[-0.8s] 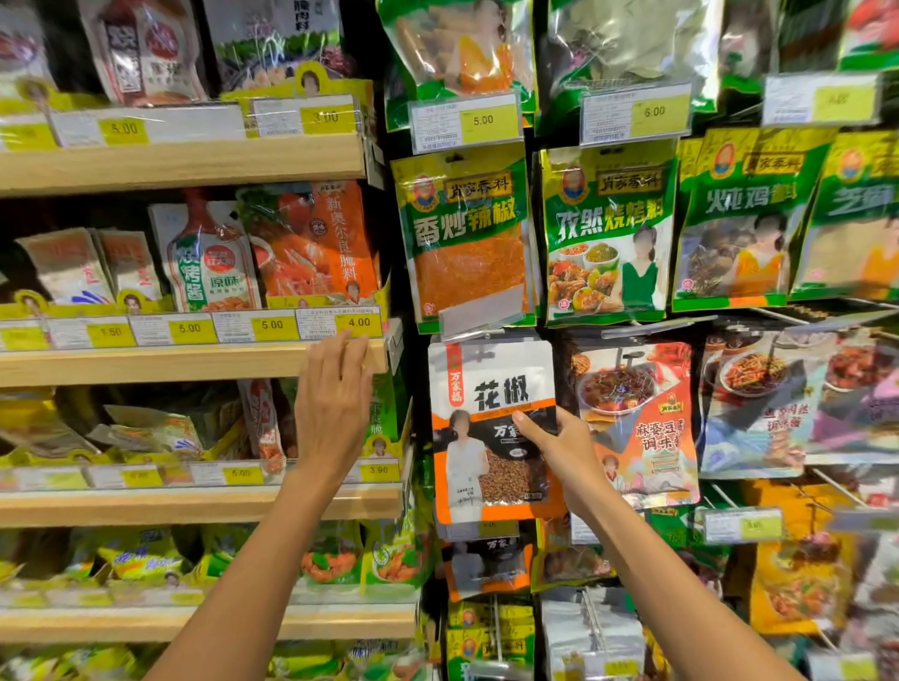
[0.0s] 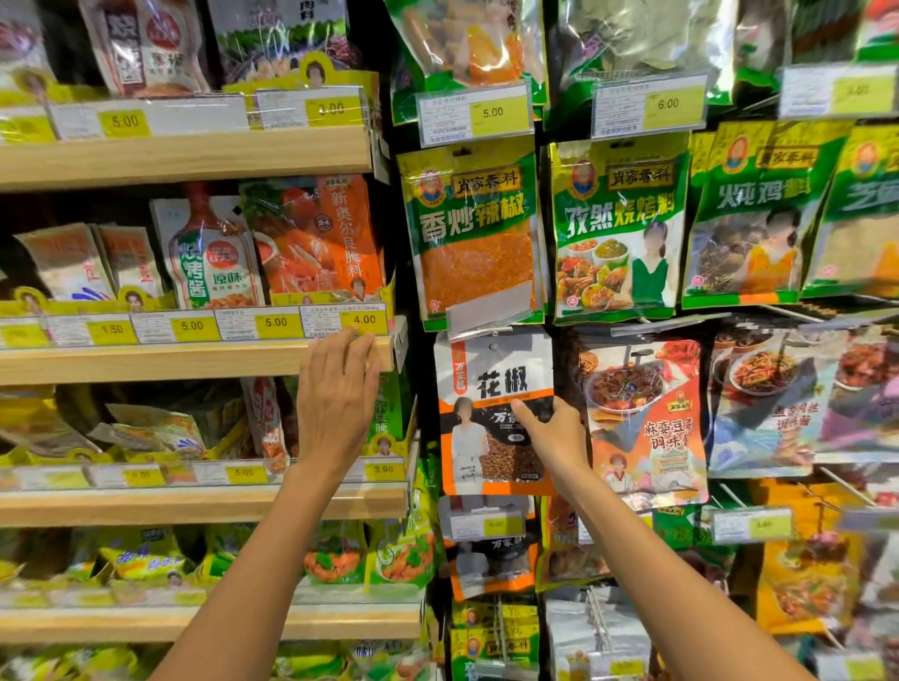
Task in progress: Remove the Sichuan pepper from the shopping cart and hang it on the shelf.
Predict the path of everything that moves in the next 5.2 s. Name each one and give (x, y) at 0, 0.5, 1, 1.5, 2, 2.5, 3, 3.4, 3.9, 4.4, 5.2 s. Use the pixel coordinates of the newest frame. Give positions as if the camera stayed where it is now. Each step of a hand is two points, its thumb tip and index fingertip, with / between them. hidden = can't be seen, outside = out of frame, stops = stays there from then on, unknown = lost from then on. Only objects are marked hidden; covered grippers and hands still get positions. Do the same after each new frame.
white and orange Sichuan pepper packet: (496, 413) (492, 409) (493, 411) (488, 405) (472, 409) stops
red mapo tofu seasoning packets: (643, 418) (643, 418) (643, 418) (643, 418) (643, 418) (638, 418) (628, 415) (620, 402) (622, 403) (639, 411) (639, 411)
left hand: (369, 357)/(359, 335) (374, 365)/(365, 342) (454, 377)/(436, 380) (452, 382)/(432, 375) (537, 432)/(523, 404) (639, 432)/(569, 396) (623, 442)/(576, 402) (610, 426)/(591, 421) (614, 428)/(572, 421) (667, 399)/(656, 376) outside
right hand: (514, 399)/(521, 407) (548, 439)/(566, 422) (530, 380)/(548, 366) (532, 391)/(548, 369) (707, 413)/(709, 394) (656, 439)/(676, 411) (643, 440)/(664, 407) (635, 422)/(659, 393) (641, 421)/(671, 392) (773, 388)/(772, 367) outside

